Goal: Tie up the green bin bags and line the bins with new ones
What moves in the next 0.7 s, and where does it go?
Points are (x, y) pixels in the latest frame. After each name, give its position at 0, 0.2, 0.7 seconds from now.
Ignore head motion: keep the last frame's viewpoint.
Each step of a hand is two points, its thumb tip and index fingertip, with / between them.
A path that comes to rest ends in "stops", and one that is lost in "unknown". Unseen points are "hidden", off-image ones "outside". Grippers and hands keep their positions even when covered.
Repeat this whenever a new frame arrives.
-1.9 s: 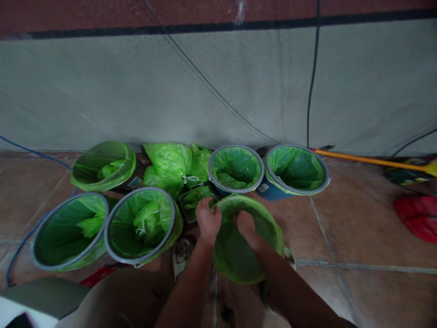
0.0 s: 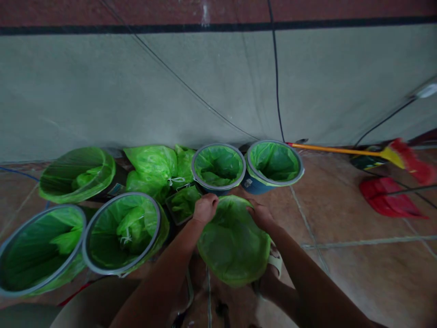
left hand: (216, 202)/(218, 203) (214, 204)/(216, 206) (228, 198)/(228, 198)
right hand: (247, 206)/(245, 201) (248, 207)/(246, 201) (242, 196)/(238, 195)

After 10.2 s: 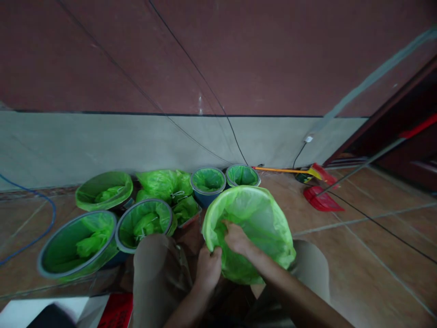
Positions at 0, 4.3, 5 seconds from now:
round bin lined with a green bag: (249, 234) (221, 228) (222, 231)
left hand: (217, 249)/(223, 249) (215, 200)/(213, 195) (212, 205)/(212, 206)
right hand: (226, 234)/(219, 223) (243, 222)/(249, 222) (237, 212)/(239, 210)

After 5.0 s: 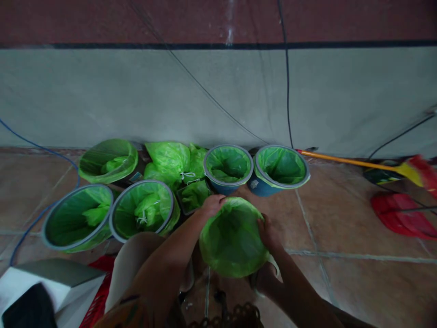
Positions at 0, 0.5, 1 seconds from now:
right hand: (260, 217)/(263, 212) (239, 197)/(237, 198) (249, 205)/(249, 204)

